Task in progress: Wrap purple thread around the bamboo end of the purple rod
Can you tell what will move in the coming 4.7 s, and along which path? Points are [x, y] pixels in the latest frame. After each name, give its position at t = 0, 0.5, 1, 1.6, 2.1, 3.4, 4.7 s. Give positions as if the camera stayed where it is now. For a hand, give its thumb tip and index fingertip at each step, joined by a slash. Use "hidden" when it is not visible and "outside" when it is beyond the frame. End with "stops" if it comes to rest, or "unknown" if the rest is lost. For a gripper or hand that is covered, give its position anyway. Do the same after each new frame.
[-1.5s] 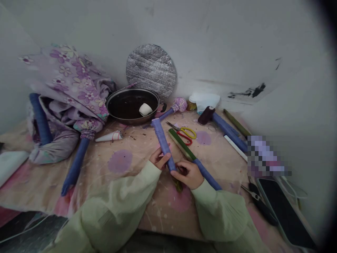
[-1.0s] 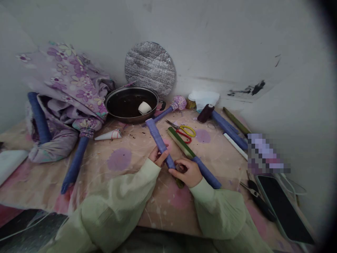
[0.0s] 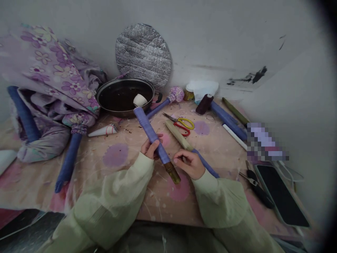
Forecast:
purple-wrapped bamboo rod with short brown end: [157, 145] [156, 146] [156, 142] [157, 143] [158, 144] [167, 141] [166, 140]
left hand: [161, 140]/[162, 136] [161, 140]/[162, 136] [162, 139]/[161, 135] [165, 142]/[163, 138] [165, 142]/[161, 142] [174, 155]/[163, 135] [175, 157]/[170, 139]
right hand: [174, 159]/[174, 161] [174, 161]/[175, 163] [175, 164]/[176, 167] [176, 160]/[176, 162] [176, 156]/[177, 158] [179, 151]/[180, 154] [177, 157]/[176, 157]

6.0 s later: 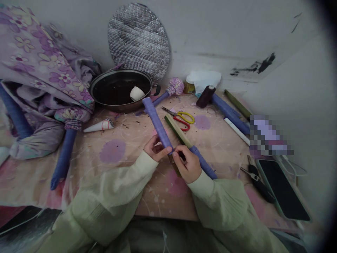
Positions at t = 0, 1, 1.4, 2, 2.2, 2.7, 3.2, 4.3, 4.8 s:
purple-wrapped bamboo rod with short brown end: [163, 136] [164, 141] [168, 148] [163, 141] [159, 139] [147, 139] [148, 133] [160, 140] [166, 135]
green split bamboo stick half wrapped in purple: [191, 147] [190, 146] [188, 143] [186, 142] [186, 142] [189, 148] [187, 149] [192, 144] [192, 144]
left hand: [172, 148]/[166, 134] [167, 148]/[168, 136] [166, 150]/[169, 137] [164, 142]/[160, 137] [163, 141]/[158, 136] [164, 141]/[155, 138] [166, 141]/[154, 135] [168, 143]/[159, 137] [173, 155]/[161, 129]
right hand: [175, 154]/[174, 156] [173, 155]/[175, 157] [178, 150]/[180, 154] [177, 150]/[177, 150] [175, 150]/[172, 152] [172, 154]/[167, 152] [171, 159]/[168, 160] [175, 152]/[175, 156] [180, 148]/[181, 151]

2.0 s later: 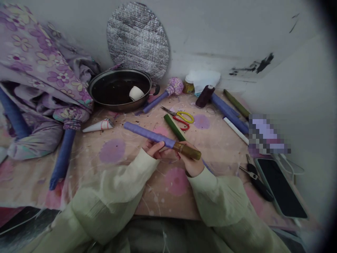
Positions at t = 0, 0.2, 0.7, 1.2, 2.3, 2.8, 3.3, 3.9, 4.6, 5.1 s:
purple-wrapped bamboo rod with short brown end: [163, 141] [158, 139] [147, 138] [147, 133] [159, 140] [166, 135] [163, 134] [165, 141] stops
green split bamboo stick half wrapped in purple: [185, 141] [186, 141] [188, 147] [186, 149] [192, 143] [191, 143] [192, 144] [192, 144] [189, 146] [188, 144]
left hand: [164, 142]/[160, 136] [163, 140]/[157, 136] [163, 140]/[155, 138] [166, 141]/[154, 134] [167, 142]/[158, 136] [172, 155]/[160, 129] [174, 153]/[162, 130] [169, 145]/[165, 135] [167, 145]/[167, 136] [163, 139]/[161, 138]
right hand: [176, 149]/[176, 149] [174, 150]/[171, 152] [171, 154]/[167, 152] [171, 158]/[168, 159] [174, 151]/[175, 155] [179, 147]/[180, 150] [177, 149]/[177, 153] [174, 152]/[175, 157] [174, 154]/[175, 159] [176, 151]/[174, 153]

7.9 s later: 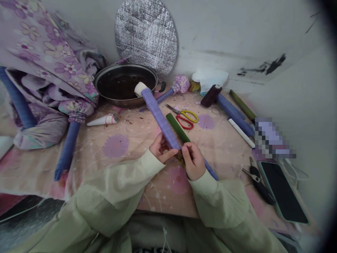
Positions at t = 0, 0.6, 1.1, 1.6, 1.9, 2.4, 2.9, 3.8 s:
purple-wrapped bamboo rod with short brown end: [166, 129] [166, 131] [173, 138] [171, 135] [170, 134] [166, 134] [172, 141] [167, 135]
green split bamboo stick half wrapped in purple: [190, 144] [192, 145] [195, 146] [196, 144] [196, 144] [195, 144] [196, 144] [198, 144]
left hand: [178, 150]/[170, 130] [177, 150]/[172, 130] [175, 146]/[176, 136] [175, 151]/[177, 134] [175, 151]/[176, 134] [176, 148]/[172, 130] [174, 148]/[172, 129] [173, 150]/[170, 126]

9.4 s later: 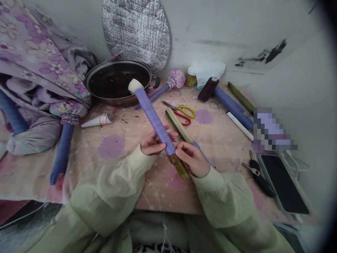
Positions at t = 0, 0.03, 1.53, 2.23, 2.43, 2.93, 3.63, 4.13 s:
left hand: [167, 146]/[169, 128] [168, 146]/[169, 128] [167, 142]/[166, 126] [163, 143]/[168, 128] [163, 143]/[167, 127] [163, 144]/[168, 127] [166, 139]/[166, 128] [166, 139]/[162, 127]

